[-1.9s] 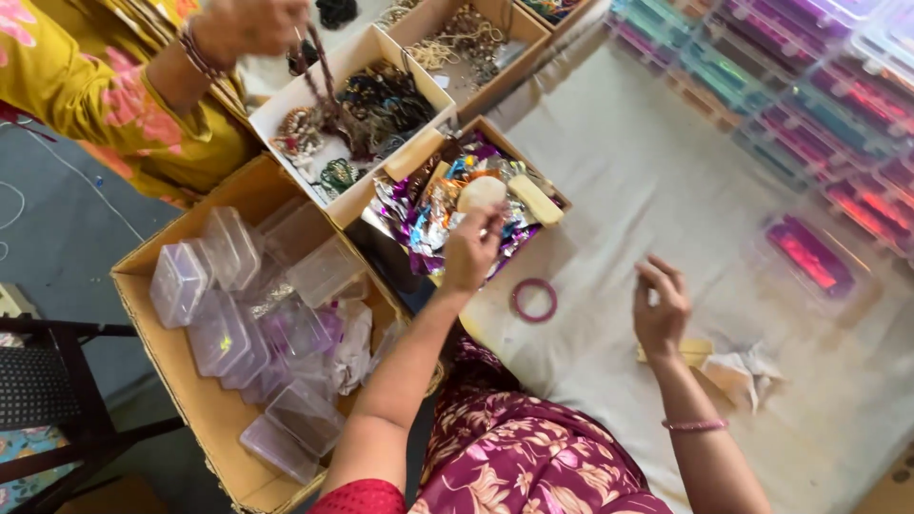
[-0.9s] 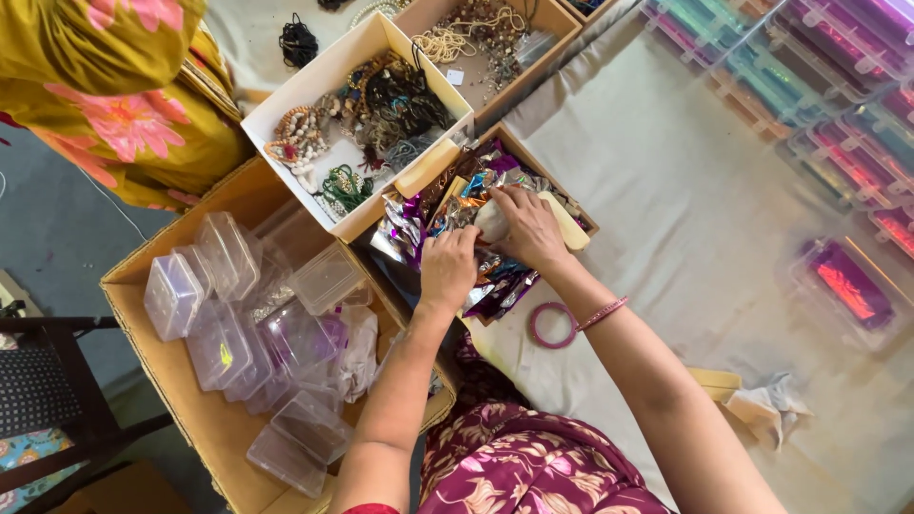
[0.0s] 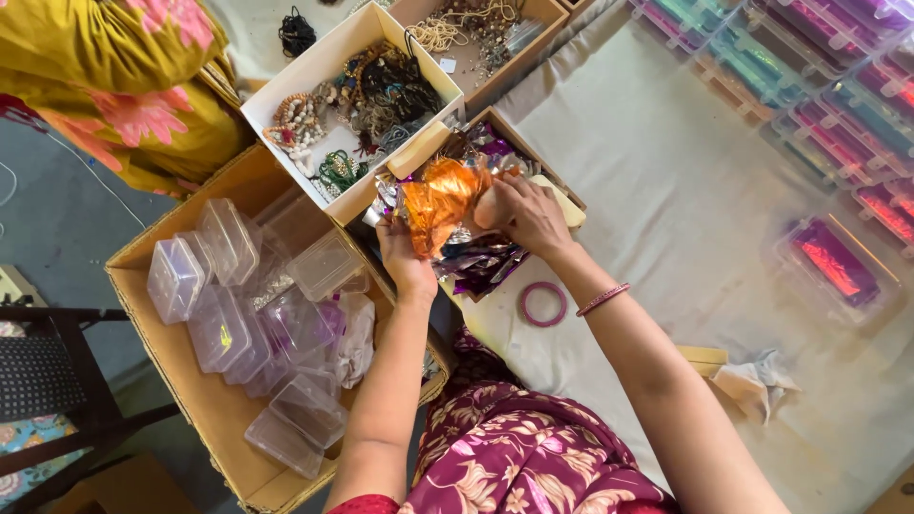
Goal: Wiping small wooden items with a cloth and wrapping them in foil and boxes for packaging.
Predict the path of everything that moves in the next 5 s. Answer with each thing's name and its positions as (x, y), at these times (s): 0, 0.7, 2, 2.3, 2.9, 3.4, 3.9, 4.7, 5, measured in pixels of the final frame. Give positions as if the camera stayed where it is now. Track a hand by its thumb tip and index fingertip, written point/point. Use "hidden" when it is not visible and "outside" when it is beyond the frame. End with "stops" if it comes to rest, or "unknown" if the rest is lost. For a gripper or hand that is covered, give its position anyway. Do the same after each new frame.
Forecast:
orange and silver foil sheet: (440, 203) (671, 321) (722, 335) (724, 337) (715, 340) (733, 347) (750, 345) (748, 348) (740, 346)
pair of wooden sticks: (701, 360) (701, 360) (701, 360) (701, 360) (778, 326) (665, 357) (673, 362) (685, 361) (681, 358)
white wiping cloth: (756, 383) (756, 383) (750, 385) (880, 462) (891, 478) stops
left hand: (402, 224)/(399, 215) (679, 321)/(686, 289) (677, 360)/(683, 325) (688, 376)/(698, 331) (687, 392)/(706, 340) (672, 380)/(690, 321) (671, 375)/(701, 354) (698, 372)/(693, 359) (701, 366)/(701, 351)
right hand: (500, 221)/(497, 177) (675, 328)/(669, 307) (747, 411)/(779, 402) (822, 439)/(889, 449) (789, 383)/(820, 366) (700, 398)/(729, 370) (692, 426)/(732, 398) (737, 405)/(748, 409) (738, 394)/(747, 402)

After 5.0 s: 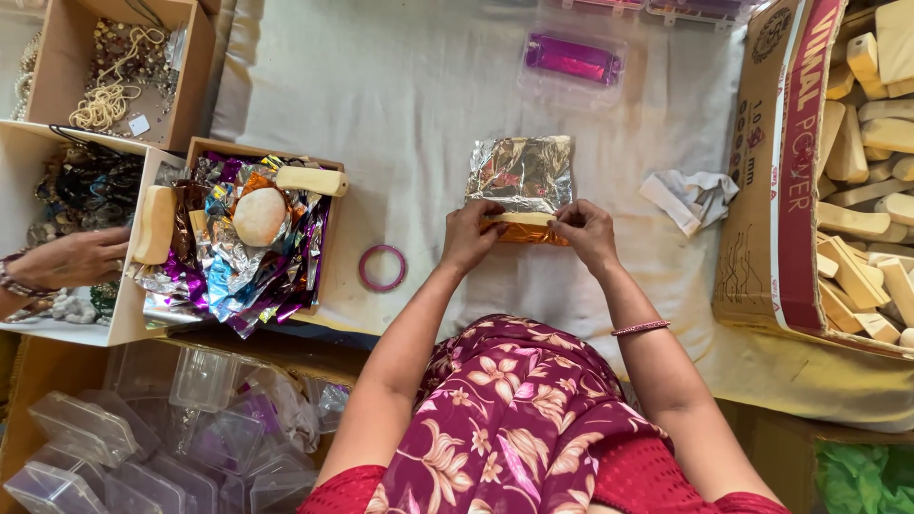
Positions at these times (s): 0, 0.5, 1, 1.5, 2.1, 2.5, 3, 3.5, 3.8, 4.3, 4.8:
orange and silver foil sheet: (521, 187) (522, 183) (520, 181) (518, 182) (529, 184) (524, 176) (519, 160) (519, 173) (519, 177) (519, 180) (513, 175)
left hand: (506, 225)/(500, 213) (518, 221)/(509, 215) (514, 217)/(515, 210) (512, 204)/(511, 204) (502, 210)/(510, 188) (501, 208)/(507, 181) (508, 212)/(509, 186) (509, 219)/(516, 187) (513, 213)/(508, 184) (511, 216)/(507, 189) (512, 213)/(510, 193)
right hand: (553, 222)/(562, 222) (546, 225)/(555, 211) (558, 209)/(558, 203) (532, 228)/(528, 216) (539, 171)/(529, 165) (485, 124)/(478, 139) (526, 192)/(527, 180) (542, 218)/(529, 187) (538, 210)/(521, 191) (542, 203)/(527, 189) (533, 215)/(527, 189)

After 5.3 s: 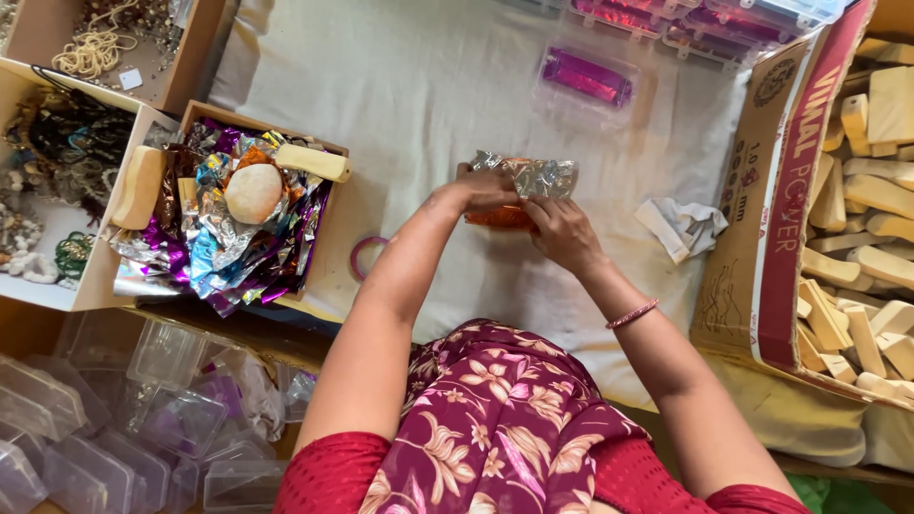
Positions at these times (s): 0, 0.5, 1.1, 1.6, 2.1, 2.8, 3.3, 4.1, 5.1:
orange and silver foil sheet: (520, 191) (520, 191) (535, 202) (532, 209) (523, 206) (510, 202) (521, 209) (546, 205) (592, 79)
left hand: (521, 199)/(520, 188) (516, 182)/(515, 181) (510, 192)/(508, 182) (506, 189)/(509, 186) (501, 177)/(497, 148) (497, 194)/(493, 187) (500, 224)/(501, 196) (526, 194)/(524, 177) (572, 73)/(578, 49)
right hand: (535, 230)/(526, 202) (539, 224)/(526, 192) (535, 191)/(532, 147) (530, 199)/(528, 182) (533, 201)/(528, 187) (534, 219)/(531, 203) (543, 220)/(531, 204) (552, 224)/(546, 205) (603, 101)/(599, 83)

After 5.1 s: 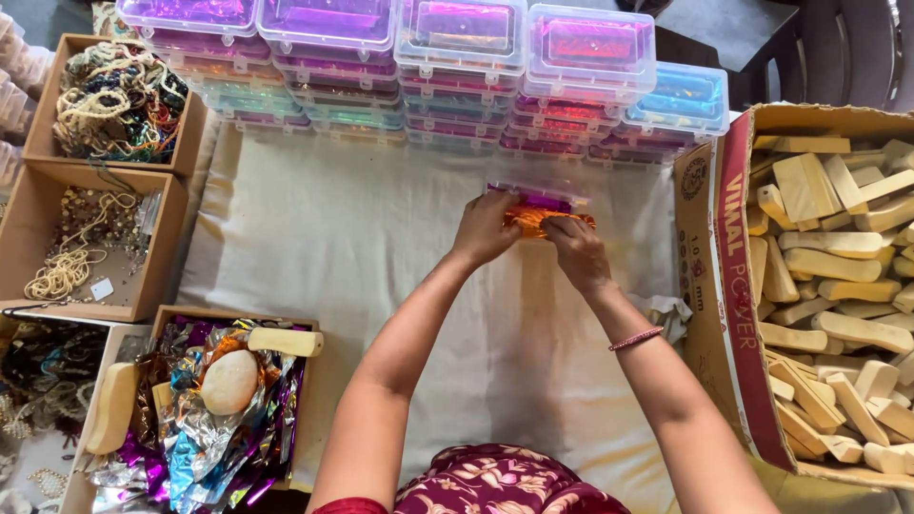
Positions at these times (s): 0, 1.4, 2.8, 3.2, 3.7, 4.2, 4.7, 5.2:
orange and silver foil sheet: (538, 221) (530, 231) (531, 224) (534, 231) (537, 233) (527, 235) (611, 221) (714, 95)
clear plastic box with purple packet: (537, 200) (540, 212) (534, 212) (541, 219) (538, 224) (528, 225) (614, 210) (717, 86)
left hand: (518, 222)/(519, 199) (504, 217)/(504, 214) (496, 228)/(497, 214) (486, 226)/(482, 212) (491, 252)/(498, 226) (486, 252)/(482, 241) (481, 267)/(473, 237) (478, 263)/(471, 239)
right hand: (553, 237)/(545, 224) (543, 222)/(539, 215) (562, 230)/(560, 210) (564, 240)/(564, 231) (562, 253)/(575, 239) (537, 268)/(549, 242) (629, 240)/(632, 233) (732, 112)/(734, 107)

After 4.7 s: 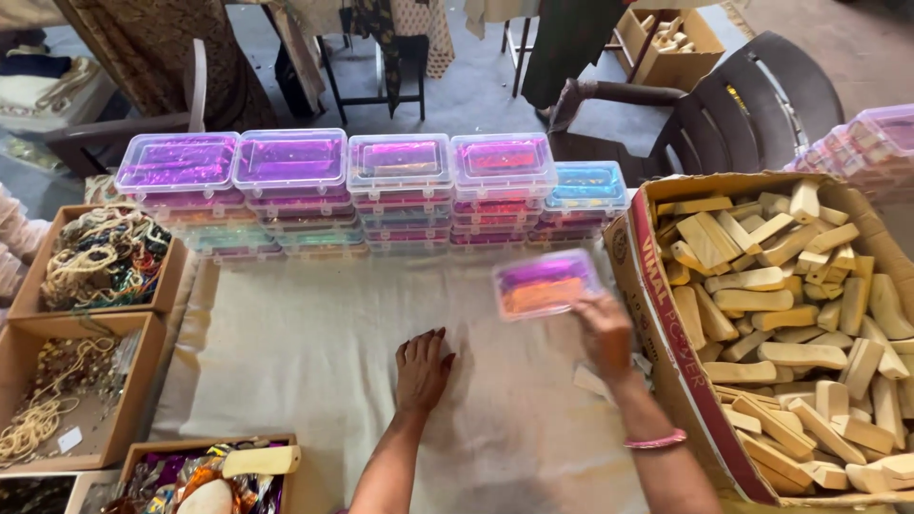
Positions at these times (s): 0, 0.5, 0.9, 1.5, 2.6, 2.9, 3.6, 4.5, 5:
orange and silver foil sheet: (544, 294) (602, 185) (595, 196) stops
white wiping cloth: (593, 381) (593, 381) (593, 381) (593, 381) (593, 381) (593, 381) (599, 370) (482, 437) (540, 423)
clear plastic box with purple packet: (547, 284) (603, 178) (595, 187) stops
pair of wooden sticks: hidden hidden hidden hidden hidden (730, 337) (492, 433) (485, 453) (546, 430)
pair of wooden sticks: hidden hidden hidden hidden hidden (749, 349) (538, 434) stops
left hand: (452, 355)/(441, 328) (450, 352)/(440, 330) (455, 351)/(445, 334) outside/(441, 510) unknown
right hand: (574, 308)/(575, 301) (630, 192)/(630, 189) (617, 197)/(616, 192) (671, 316)/(681, 291) (748, 420)/(734, 396) (720, 382)/(743, 367) (607, 389)/(618, 361) (488, 487)/(487, 427) (572, 446)/(528, 440)

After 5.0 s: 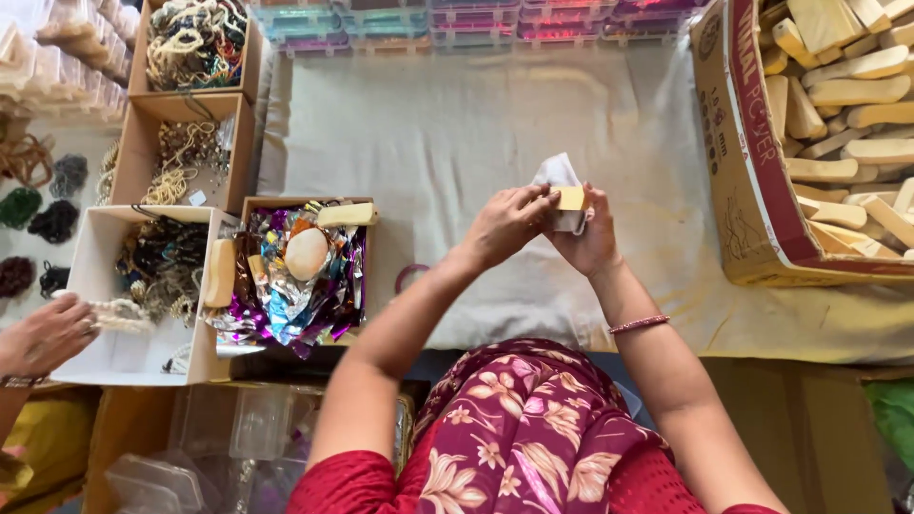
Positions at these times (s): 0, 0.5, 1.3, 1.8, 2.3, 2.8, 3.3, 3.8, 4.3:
white wiping cloth: (561, 186) (517, 228) (526, 205) (479, 234) (496, 214) (527, 190) (503, 221) (512, 180) (517, 177)
pair of wooden sticks: (567, 198) (530, 184) (507, 195) (493, 201) (495, 243) (514, 234) (534, 192) (512, 228) (522, 225)
left hand: (545, 227)/(551, 196) (519, 183)/(544, 182) (523, 205)/(533, 185) (479, 204)/(491, 187) (486, 203)/(505, 195) (500, 201)/(521, 196) (504, 210)/(524, 207) (500, 195)/(522, 189) (505, 199)/(525, 203)
right hand: (587, 187)/(547, 188) (531, 227)/(539, 191) (529, 247)/(532, 195) (486, 254)/(483, 213) (494, 240)/(491, 203) (515, 219)/(515, 190) (497, 247)/(489, 219) (516, 201)/(510, 174) (529, 180)/(519, 163)

